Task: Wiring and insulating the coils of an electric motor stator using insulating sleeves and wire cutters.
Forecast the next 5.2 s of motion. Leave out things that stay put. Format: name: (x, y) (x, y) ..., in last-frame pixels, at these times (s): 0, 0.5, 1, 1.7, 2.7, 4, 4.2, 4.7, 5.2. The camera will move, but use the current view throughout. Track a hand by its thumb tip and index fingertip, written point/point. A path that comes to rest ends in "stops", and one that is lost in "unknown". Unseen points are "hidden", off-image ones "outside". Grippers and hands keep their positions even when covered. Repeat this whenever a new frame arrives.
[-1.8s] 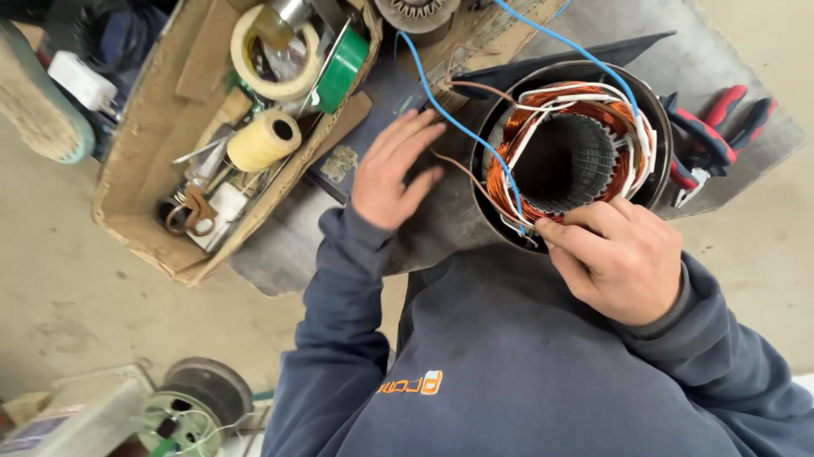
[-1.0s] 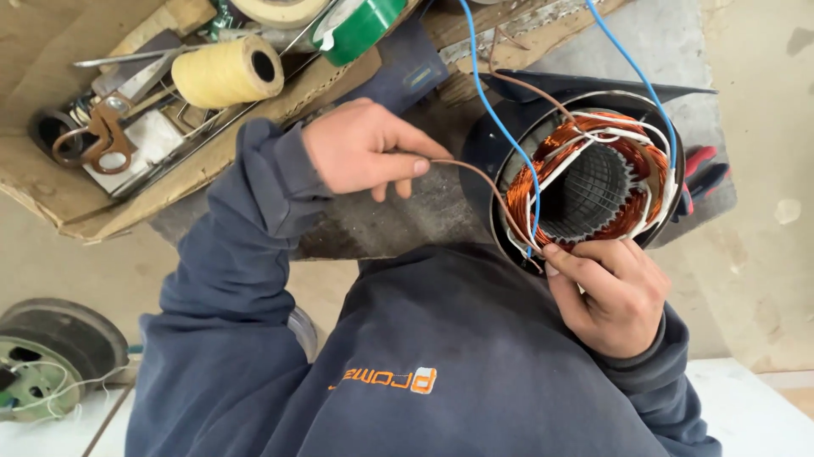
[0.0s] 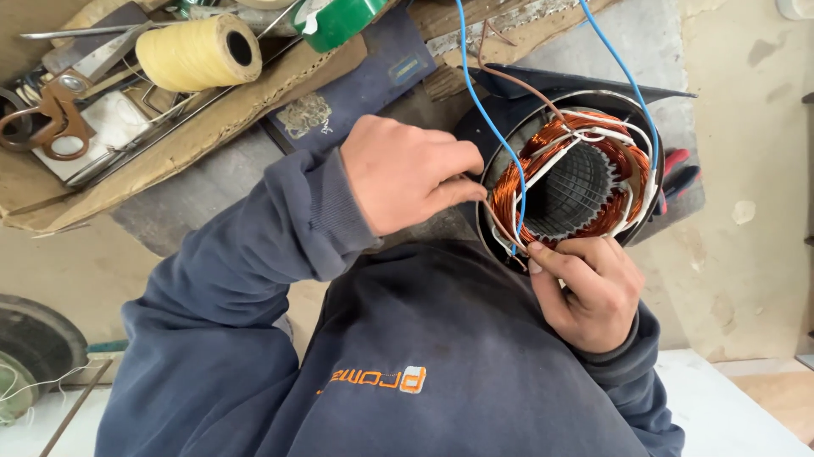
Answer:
brown lead wire with white-sleeved end: (491, 209) (495, 206) (495, 204) (494, 206) (486, 215) (499, 283) (490, 267) (485, 256) (482, 255)
left hand: (479, 197)/(467, 175) (490, 182)/(455, 171) (490, 179)/(465, 175) (479, 177)/(466, 176) (485, 194)/(467, 186) (493, 271)/(511, 263) (514, 273)/(529, 264) (513, 259)/(526, 252) (512, 259)/(527, 252)
right hand: (537, 258)/(534, 246) (534, 256)/(532, 245) (534, 259)/(536, 246) (546, 263)/(556, 259) (552, 269)/(562, 263) (527, 317)/(555, 304) (532, 291)/(546, 272) (534, 269)/(551, 268) (531, 272)/(545, 266)

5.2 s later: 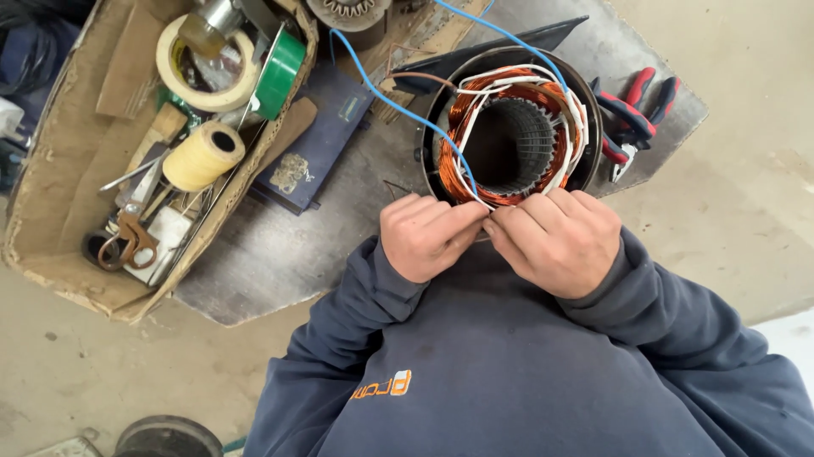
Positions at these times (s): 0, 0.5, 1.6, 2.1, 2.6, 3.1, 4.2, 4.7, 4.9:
brown lead wire with white-sleeved end: (445, 222) (458, 220) (459, 207) (436, 229) (420, 223) (412, 222) (485, 215) (443, 214) (428, 221)
left hand: (479, 218)/(483, 205) (470, 231)/(497, 214) (441, 236)/(438, 215) (446, 257)/(447, 243) (426, 275)/(422, 265) (401, 252)/(396, 241) (445, 247)/(442, 214) (444, 239)/(439, 214) (436, 255)/(439, 239)
right hand: (493, 221)/(500, 211) (612, 183)/(618, 184) (607, 177)/(612, 173) (561, 231)/(568, 227) (491, 229)/(493, 209) (485, 228)/(489, 211) (566, 172)/(564, 159) (494, 105)/(483, 95) (451, 71)/(435, 69)

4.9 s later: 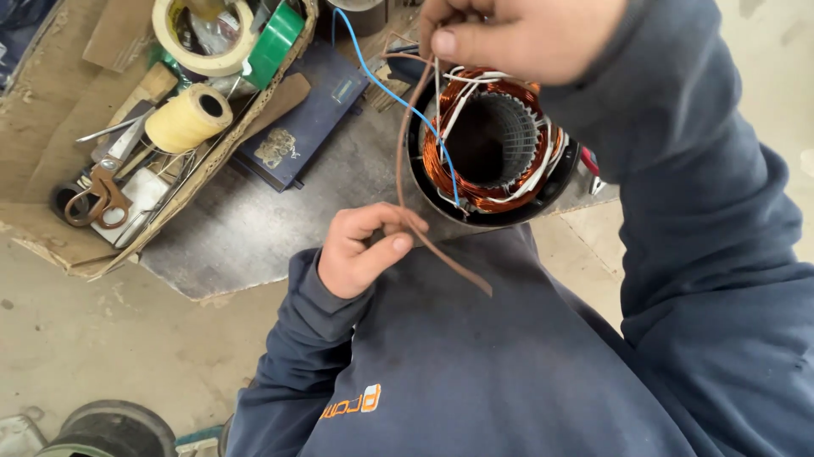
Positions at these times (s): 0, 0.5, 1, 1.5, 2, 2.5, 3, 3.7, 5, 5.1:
brown lead wire with white-sleeved end: (401, 190) (337, 152) (407, 196) (463, 174) (463, 174) (463, 174) (463, 174) (463, 174) (455, 124) (461, 105)
blue lead wire: (397, 99) (397, 99) (397, 99) (391, 105) (437, 168) (572, 126) (513, 121) (514, 96) (560, 89) (584, 84)
left hand: (409, 236)/(414, 221) (318, 201)/(351, 160) (352, 219)/(363, 207) (338, 60)/(355, 63) (338, 139)/(350, 148) (534, 150)/(502, 107) (458, 208)/(451, 233) (485, 201)/(476, 223) (439, 125)/(422, 118) (431, 113)/(418, 119)
right hand: (439, 43)/(424, 42) (476, 33)/(460, 35) (652, 178)/(657, 162) (582, 231)/(581, 210) (617, 178)/(614, 166) (612, 190)/(600, 179) (616, 192)/(605, 187) (575, 216)/(563, 212) (519, 197)/(514, 180) (521, 202)/(517, 190)

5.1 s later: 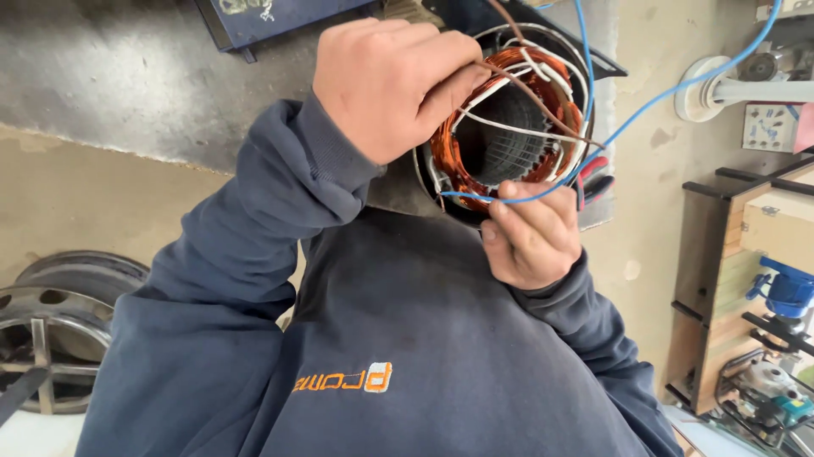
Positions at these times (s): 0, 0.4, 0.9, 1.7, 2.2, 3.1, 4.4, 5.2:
brown lead wire with white-sleeved end: (515, 83) (557, 102) (484, 145) stops
blue lead wire: (617, 133) (622, 241) (490, 71) (334, 34) outside (327, 2) outside (315, 99)
left hand: (478, 71)/(457, 69) (531, 104)/(564, 72) (391, 139)/(442, 121) (397, 159)/(431, 147) (412, 171)/(438, 160) (435, 188)/(443, 182) (424, 181)/(431, 177) (402, 228)/(412, 213)
right hand: (491, 211)/(498, 198) (478, 228)/(472, 231) (474, 208)/(472, 180) (434, 209)/(448, 197) (447, 202)/(462, 195) (453, 203)/(468, 194) (479, 218)/(496, 206) (648, 210)/(658, 202)

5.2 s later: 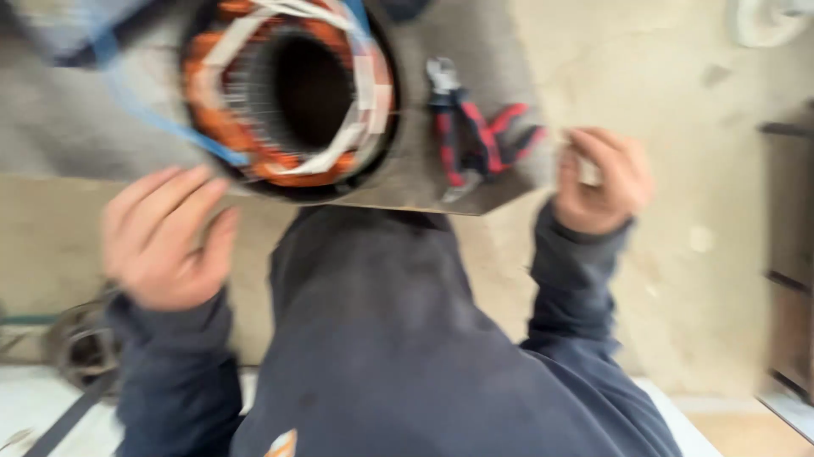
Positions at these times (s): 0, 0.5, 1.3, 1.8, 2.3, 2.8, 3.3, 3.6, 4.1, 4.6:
red and navy wire cutters: (458, 124) (446, 118) (320, 278) outside outside outside outside outside hidden hidden
left hand: (229, 201)/(215, 182) (309, 265)/(303, 247) (181, 304)/(184, 299) (100, 265)/(117, 257) outside outside outside outside unknown
right hand: (576, 148)/(579, 134) (438, 161)/(465, 107) (337, 295)/(333, 238) outside outside outside outside outside outside unknown

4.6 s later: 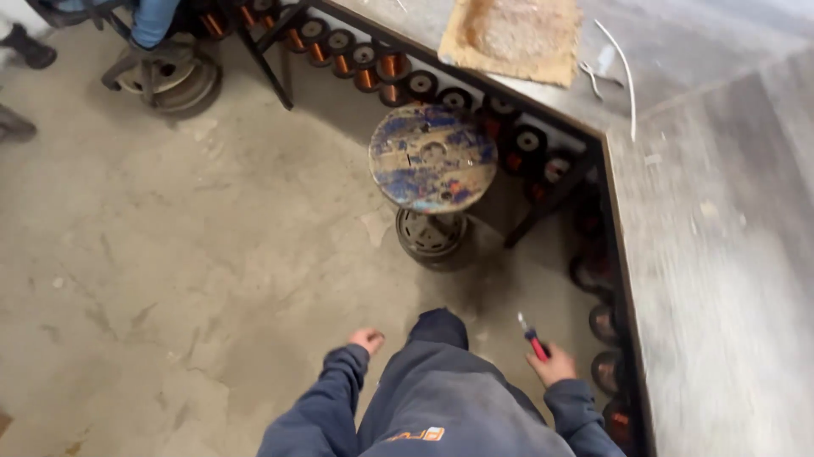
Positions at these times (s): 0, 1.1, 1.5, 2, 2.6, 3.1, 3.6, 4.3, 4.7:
red and navy wire cutters: (535, 341) (621, 193) (621, 198) (621, 203) (622, 209) (628, 203) (632, 185) (640, 145) (634, 144)
left hand: (387, 330)/(389, 329) outside outside outside outside outside outside outside outside
right hand: (528, 353)/(541, 344) (631, 201)/(640, 192) unknown

